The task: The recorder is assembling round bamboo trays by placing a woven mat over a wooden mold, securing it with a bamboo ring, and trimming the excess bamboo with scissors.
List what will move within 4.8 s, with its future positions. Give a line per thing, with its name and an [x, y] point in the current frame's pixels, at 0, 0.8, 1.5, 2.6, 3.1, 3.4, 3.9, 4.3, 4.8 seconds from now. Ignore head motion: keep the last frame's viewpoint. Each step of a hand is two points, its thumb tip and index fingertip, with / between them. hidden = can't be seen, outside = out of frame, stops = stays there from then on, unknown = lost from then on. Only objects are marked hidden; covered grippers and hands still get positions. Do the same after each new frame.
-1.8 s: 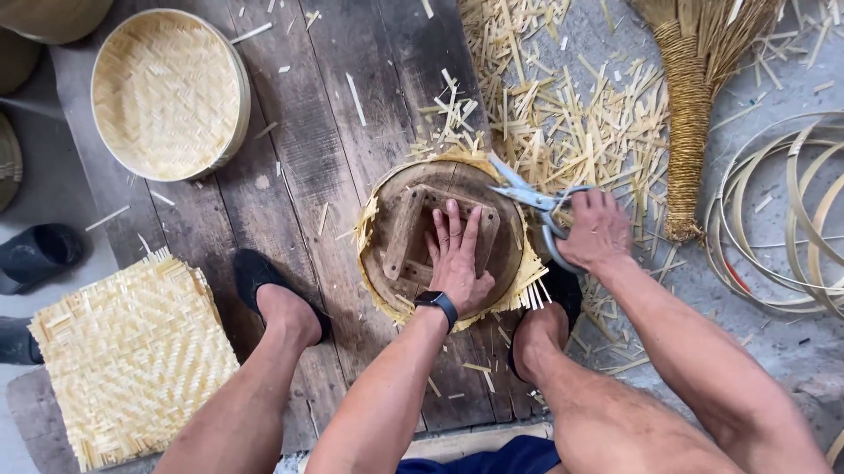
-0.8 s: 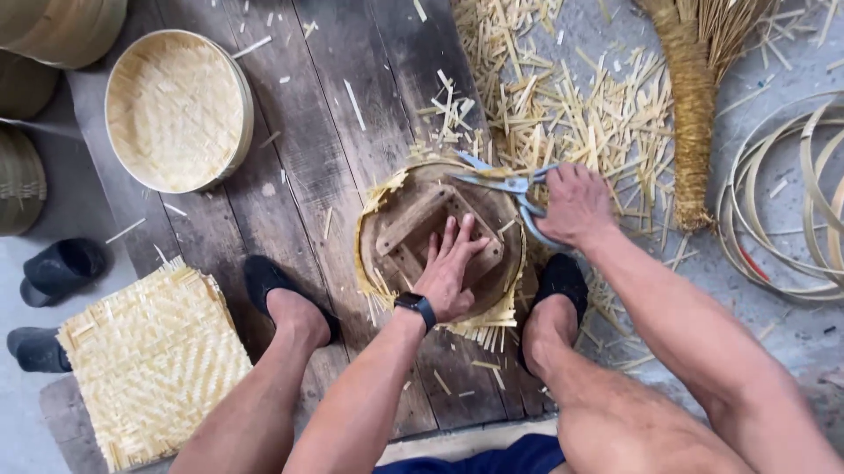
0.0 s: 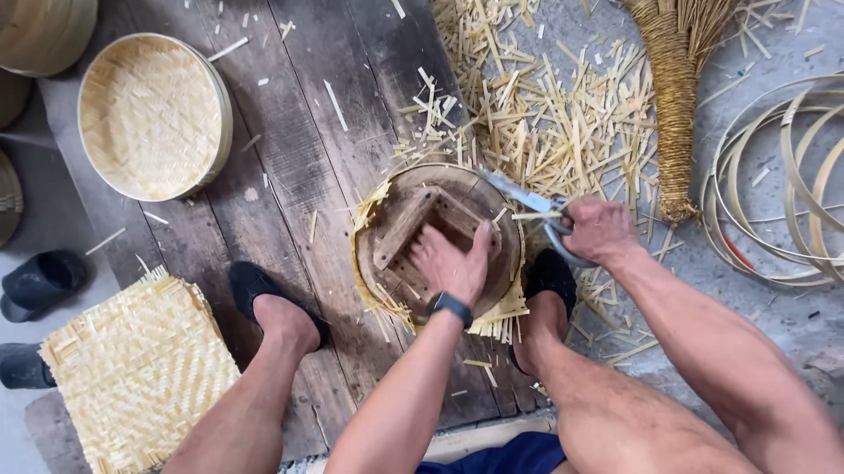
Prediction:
large metal scissors: [545, 211] [522, 195] [514, 192] [526, 183] [531, 191] [509, 186] [501, 187] [534, 197] [538, 192]
left hand: [486, 224]/[421, 224] [494, 286]/[453, 231] [493, 297]/[460, 235] [443, 309]/[466, 265] [490, 279]/[457, 212] [485, 288]/[464, 216] [458, 303]/[478, 237] [498, 256]/[432, 228] [486, 284]/[449, 228]
right hand: [560, 219]/[577, 220] [544, 208]/[560, 193] [530, 212]/[556, 186] [550, 191]/[565, 185] [561, 196]/[575, 191] [525, 198]/[557, 172] [526, 195]/[549, 180] [547, 207]/[581, 186] [548, 210]/[575, 191]

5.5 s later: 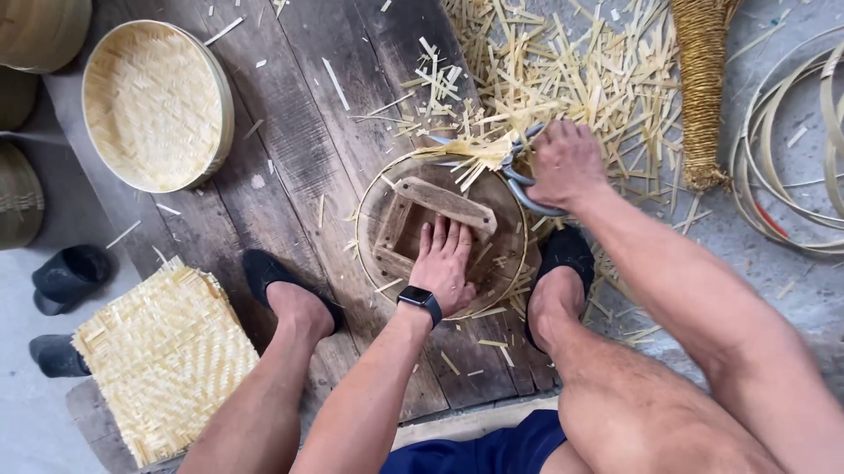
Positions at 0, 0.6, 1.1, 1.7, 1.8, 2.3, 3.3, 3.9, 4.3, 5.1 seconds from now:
large metal scissors: [508, 161] [525, 164] [535, 154] [698, 286] [656, 269] [616, 82] [607, 125] stops
round wooden mold: [442, 234] [442, 237] [446, 238] [440, 236] [439, 237] [449, 225] [449, 225] [440, 243] [447, 235] [445, 211]
round woven bamboo tray: [442, 234] [442, 237] [446, 238] [440, 236] [439, 237] [449, 225] [449, 225] [439, 243] [444, 237] [441, 216]
left hand: [466, 287]/[459, 223] [450, 301]/[469, 235] [437, 293]/[473, 250] [452, 300]/[471, 248] [450, 298]/[470, 247] [451, 190]/[449, 186] [411, 147]/[402, 165] [371, 209]/[366, 210] [375, 253]/[373, 254] [430, 288]/[418, 288]
right hand: [541, 172]/[559, 149] [547, 180]/[567, 164] [556, 176]/[574, 160] [703, 305]/[721, 290] [678, 272]/[688, 255] [618, 114]/[628, 114] [527, 228]/[538, 222] [524, 238]/[532, 227] [531, 234]/[537, 219] [529, 234]/[540, 216]

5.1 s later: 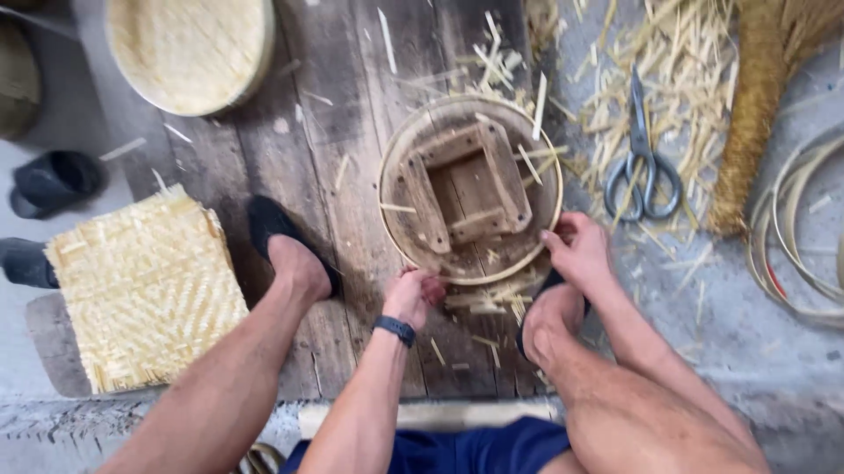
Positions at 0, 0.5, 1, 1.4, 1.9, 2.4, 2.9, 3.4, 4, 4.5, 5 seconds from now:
round wooden mold: [470, 190] [515, 167] [595, 237] [566, 239] [470, 220] [471, 213] [448, 198] stops
round woven bamboo tray: [470, 190] [489, 146] [399, 131] [391, 129] [234, 11] [179, 34] [202, 46] stops
square woven bamboo mat: [145, 290] [145, 290] [145, 290] [145, 290] [145, 290] [145, 290] [151, 283] outside [454, 193] [447, 197] [445, 199]
left hand: [431, 266]/[419, 264] [454, 240]/[423, 196] [302, 129]/[320, 137] [484, 157]/[472, 132] [271, 126]/[285, 106] [245, 121]/[236, 99] [255, 269]/[204, 264] [10, 242]/outside [423, 263]/[403, 229] [368, 189]/[356, 183] [386, 217]/[349, 208]
right hand: [545, 230]/[559, 215] [529, 154]/[509, 149] [671, 230]/[602, 205] [609, 216]/[564, 208] [590, 219]/[551, 209] [581, 236]/[559, 227] [538, 235]/[522, 234] [573, 214]/[564, 214] [535, 195]/[550, 179] [542, 215]/[563, 222] [494, 247]/[491, 208]

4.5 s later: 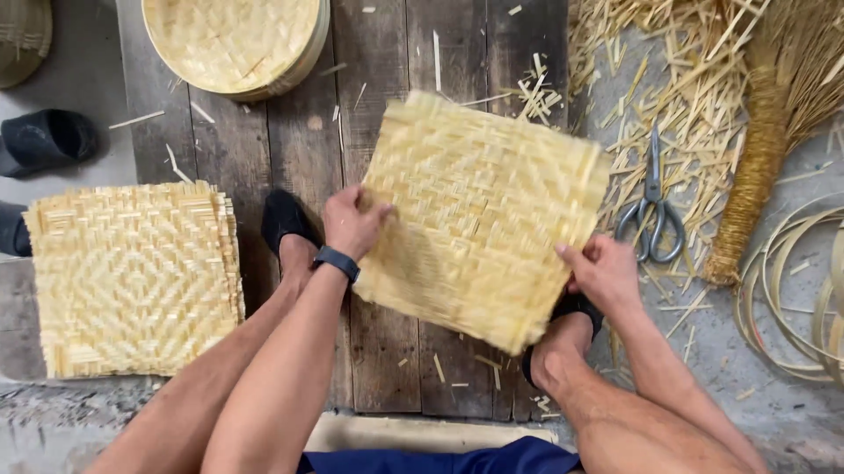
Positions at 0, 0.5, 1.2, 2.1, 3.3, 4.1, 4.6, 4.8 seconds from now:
square woven bamboo mat: [477, 219] [476, 220] [550, 249] [454, 213] [485, 211] stops
thin bamboo ring: hidden hidden hidden outside [571, 230] [537, 218] [482, 203] [484, 200]
left hand: [392, 197]/[378, 190] [402, 228]/[362, 213] [522, 317]/[524, 312] [388, 225]/[372, 216] [401, 159]/[431, 174] [389, 184]/[401, 207] [384, 201]/[378, 190] [391, 213]/[385, 196]
right hand: [556, 248]/[571, 258] [518, 273]/[520, 235] [494, 266]/[481, 220] [782, 287]/[831, 283] [804, 234]/[824, 135] [718, 162]/[685, 201] [584, 208]/[590, 201] [575, 208]/[586, 197]

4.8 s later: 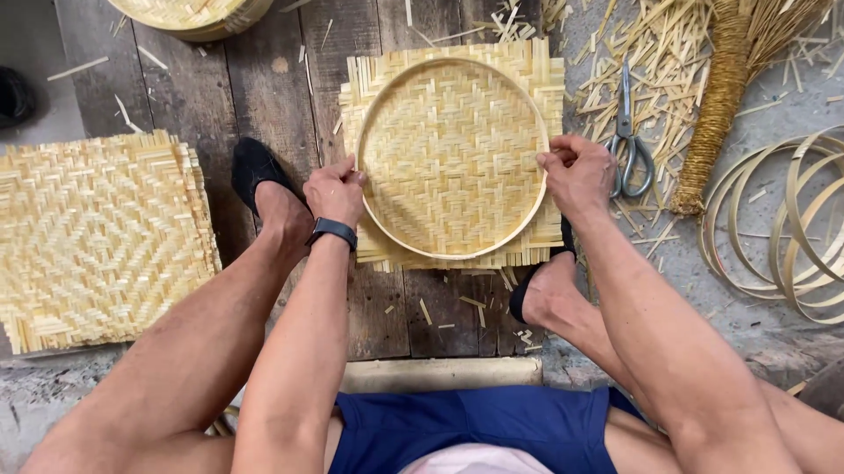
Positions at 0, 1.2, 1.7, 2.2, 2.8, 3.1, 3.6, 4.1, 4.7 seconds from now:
square woven bamboo mat: [452, 154] [452, 154] [452, 154] [457, 172] [454, 187] [458, 188] [450, 179] [465, 176] [444, 172]
thin bamboo ring: [452, 157] [464, 172] [459, 184] [464, 183] [455, 190] [456, 192] [448, 182] [462, 180] [442, 174]
left hand: [358, 176]/[350, 159] [373, 188]/[366, 173] [383, 159]/[361, 142] [446, 82]/[449, 80] [449, 85]/[437, 103] [453, 85]/[437, 105] [481, 75]/[450, 101] [433, 64]/[420, 63] [365, 106]/[364, 145]
right hand: [541, 158]/[551, 147] [548, 167]/[557, 157] [502, 196]/[533, 143] [422, 274]/[425, 226] [477, 96]/[475, 99] [513, 108]/[508, 107] [524, 101]/[519, 136] [449, 53]/[448, 48] [400, 114]/[424, 95]

